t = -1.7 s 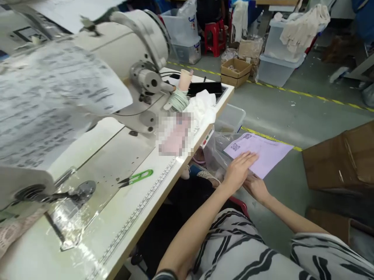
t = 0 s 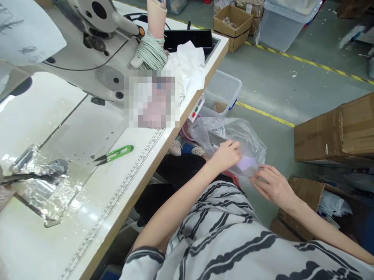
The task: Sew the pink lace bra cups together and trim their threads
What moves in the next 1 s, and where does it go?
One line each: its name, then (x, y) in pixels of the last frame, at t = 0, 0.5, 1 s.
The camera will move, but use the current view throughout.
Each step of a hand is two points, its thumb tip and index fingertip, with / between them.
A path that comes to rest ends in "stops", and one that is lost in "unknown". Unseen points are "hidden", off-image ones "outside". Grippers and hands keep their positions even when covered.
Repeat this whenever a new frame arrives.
purple paper sheet: (243, 162) (252, 182) (223, 162)
clear plastic bag: (229, 142) (234, 147) (220, 147)
left hand: (208, 157)/(208, 160) (219, 172)/(219, 174) (220, 157)/(221, 155)

